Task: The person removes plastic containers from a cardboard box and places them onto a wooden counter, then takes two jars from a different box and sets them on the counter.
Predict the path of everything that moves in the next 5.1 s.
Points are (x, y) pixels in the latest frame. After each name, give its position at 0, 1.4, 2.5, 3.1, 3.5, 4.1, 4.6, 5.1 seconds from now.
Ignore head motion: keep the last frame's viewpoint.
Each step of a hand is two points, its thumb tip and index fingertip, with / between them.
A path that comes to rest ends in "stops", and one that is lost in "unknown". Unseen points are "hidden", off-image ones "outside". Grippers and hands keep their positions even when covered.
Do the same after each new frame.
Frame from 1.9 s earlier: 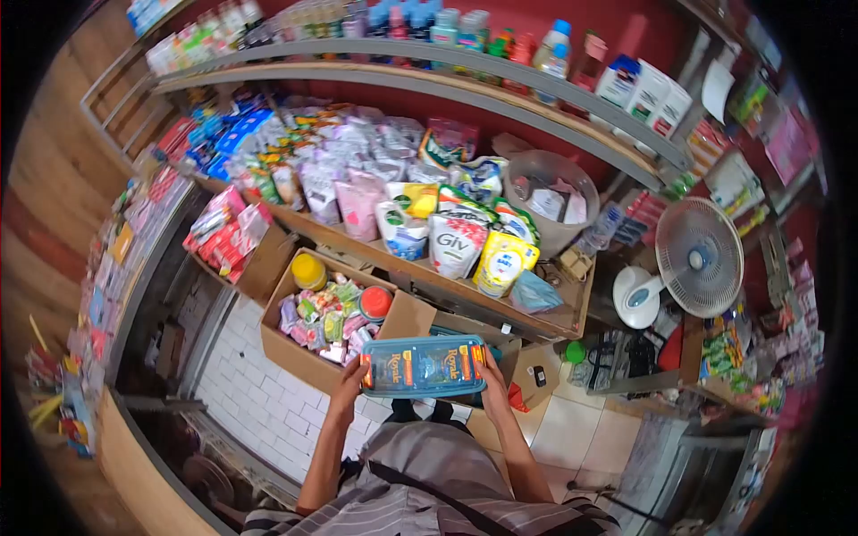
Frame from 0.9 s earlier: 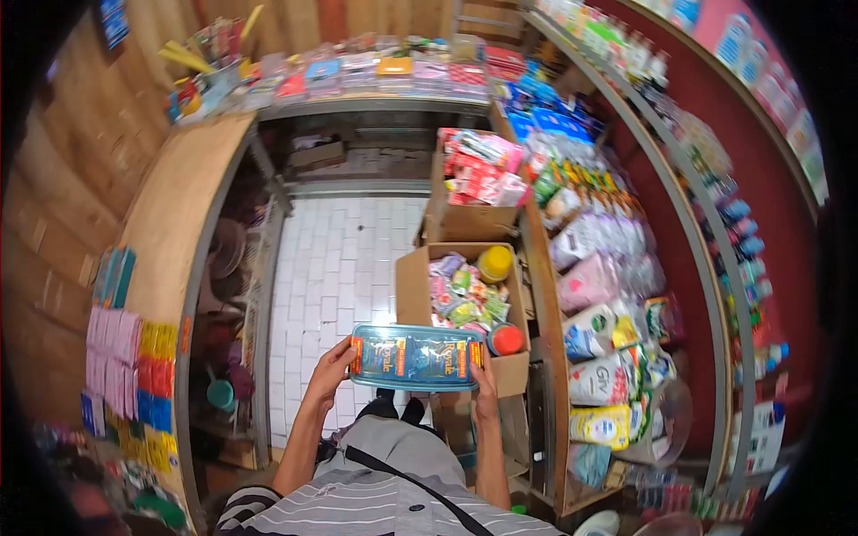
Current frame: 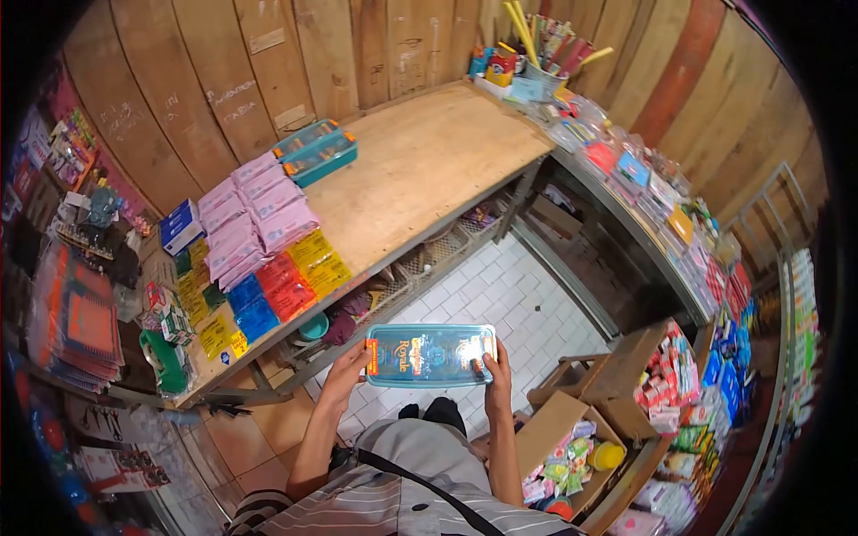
teal plastic container with orange clips: (430, 355) (366, 216) (352, 202) (339, 185) stops
left hand: (370, 350)/(371, 339) (335, 216)/(328, 211) (330, 214)/(328, 201) (319, 201)/(316, 187) (324, 193)/(320, 184) (355, 283)/(362, 290) (345, 313)/(355, 320) (336, 320)/(343, 331)
right hand: (487, 356)/(490, 339) (391, 177)/(392, 175) unknown

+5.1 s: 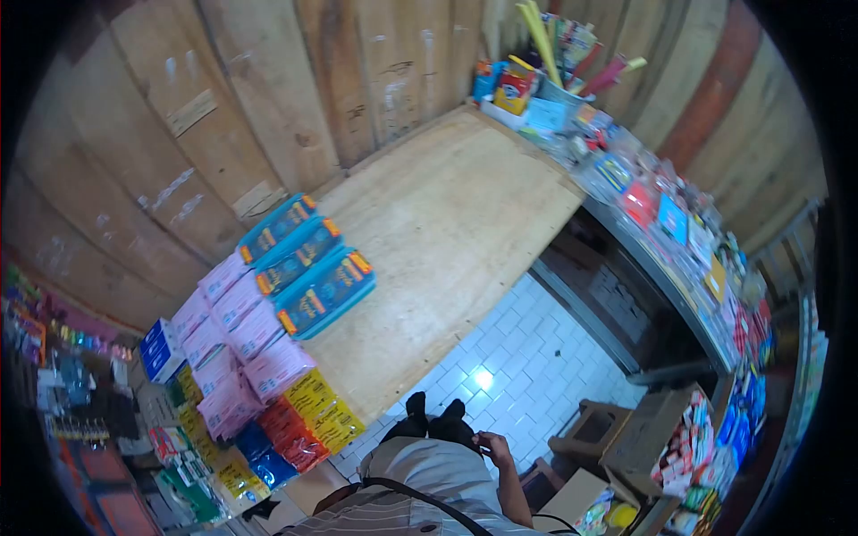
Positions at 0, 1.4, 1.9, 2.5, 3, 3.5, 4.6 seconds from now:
left hand: (356, 465)/(366, 473) (538, 465)/(534, 458) (497, 522)/(494, 508) outside outside outside outside
right hand: (483, 434)/(476, 434) (426, 513)/(420, 510) (407, 535)/(403, 532) outside outside outside outside

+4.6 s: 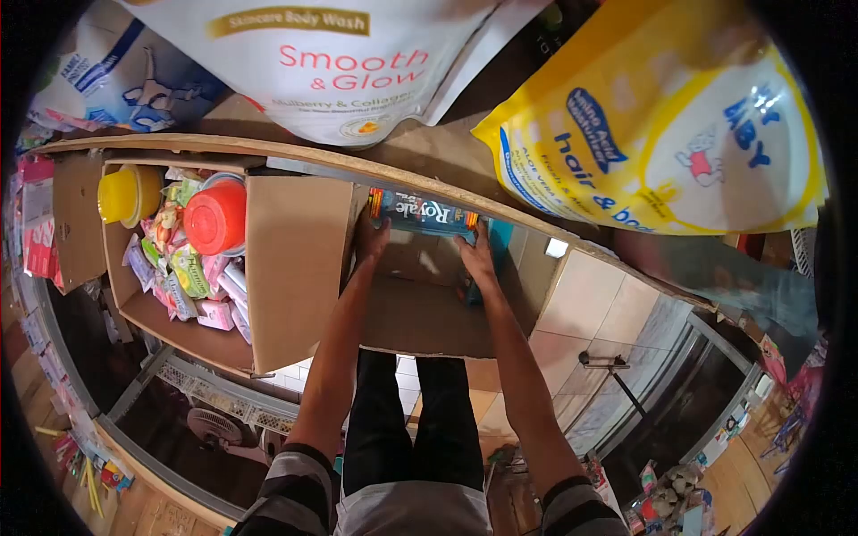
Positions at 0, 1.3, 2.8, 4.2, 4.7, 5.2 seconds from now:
teal plastic container with white Royale logo: (424, 213) (425, 209) (450, 269) outside outside outside
left hand: (389, 219)/(369, 202) (388, 215)/(371, 200) (416, 272)/(378, 262) outside/(220, 505) outside outside
right hand: (456, 238)/(476, 224) (444, 217)/(476, 206) (507, 276)/(526, 261) outside outside outside

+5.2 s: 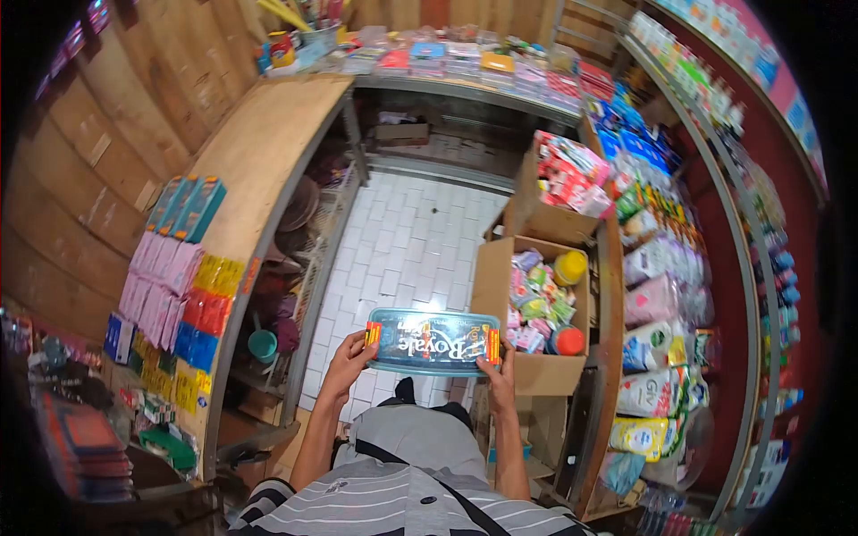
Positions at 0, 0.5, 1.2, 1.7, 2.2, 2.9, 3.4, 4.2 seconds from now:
teal plastic container with white Royale logo: (433, 342) (348, 298) (286, 242) (248, 220) (233, 218) (228, 215) (219, 215) (219, 216)
left hand: (377, 345)/(370, 333) (294, 312)/(292, 310) (250, 260)/(250, 268) (216, 237)/(219, 243) (220, 229)/(208, 237) (222, 230)/(199, 231) (213, 229)/(192, 231) (218, 253)/(223, 258)
right hand: (479, 360)/(498, 337) (386, 287)/(393, 265) (304, 202)/(303, 194) (256, 183)/(257, 178) (239, 185)/(236, 177) (240, 189)/(232, 173) (229, 190)/(220, 173) (247, 193)/(248, 186)

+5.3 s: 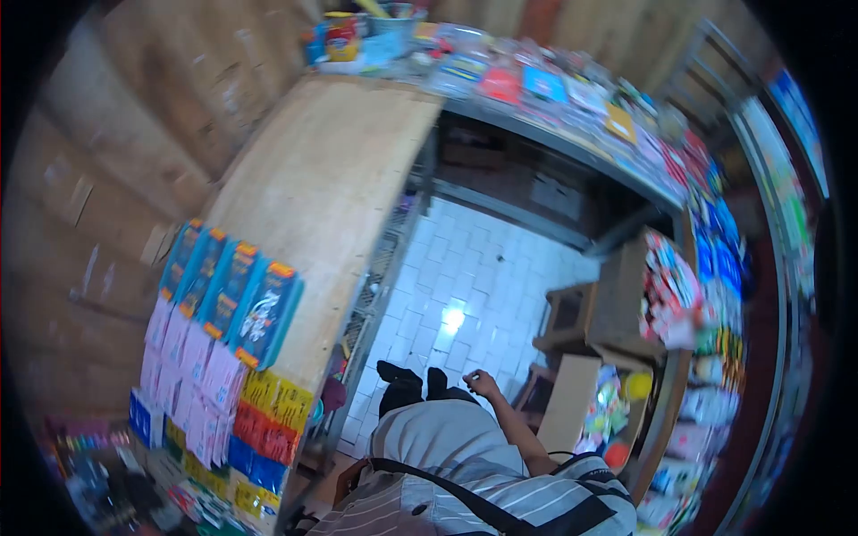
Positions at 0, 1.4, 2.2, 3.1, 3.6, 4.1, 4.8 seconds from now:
teal plastic container with orange clips: hidden (533, 519) (533, 519) (533, 515) (537, 513) (557, 521) (597, 532)
left hand: (367, 443)/(372, 444) (455, 443)/(451, 434) (528, 510)/(526, 506) (551, 508)/(542, 504) (551, 508)/(544, 505) (555, 517)/(546, 507) (591, 531)/(588, 516)
right hand: (461, 377)/(468, 378) (448, 526)/(444, 526) outside (528, 509)/(525, 514) (532, 513)/(533, 516) (554, 529)/(551, 530) outside

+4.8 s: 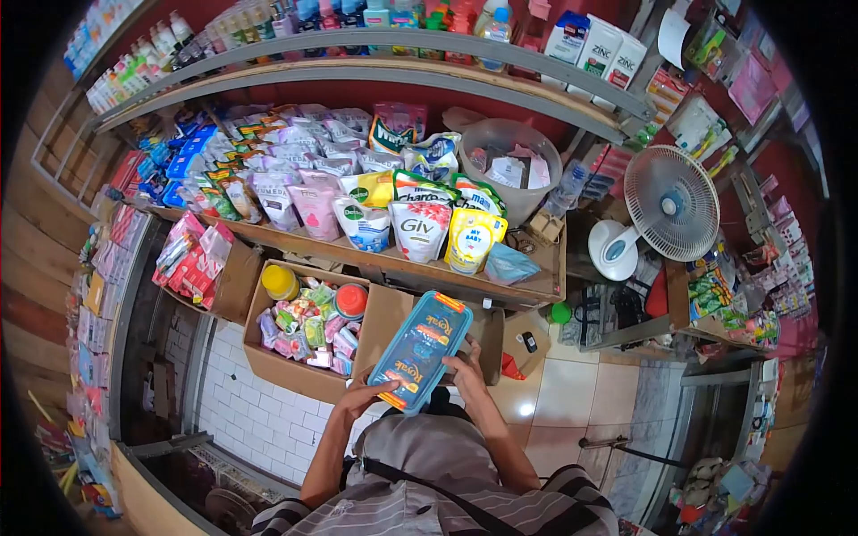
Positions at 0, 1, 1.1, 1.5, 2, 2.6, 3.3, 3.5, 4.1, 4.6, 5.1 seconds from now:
teal plastic container with orange clips: (421, 351) (381, 400) (372, 415) (328, 482) outside outside outside stops
left hand: (395, 385)/(392, 371) (346, 439)/(338, 429) (344, 456)/(335, 445) (328, 522)/(316, 514) outside outside outside outside stops
right hand: (445, 360)/(463, 337) (415, 354)/(407, 350) (400, 363)/(391, 363) (325, 432)/(322, 430) (277, 507)/(277, 500) (232, 535)/(233, 529) outside outside stops

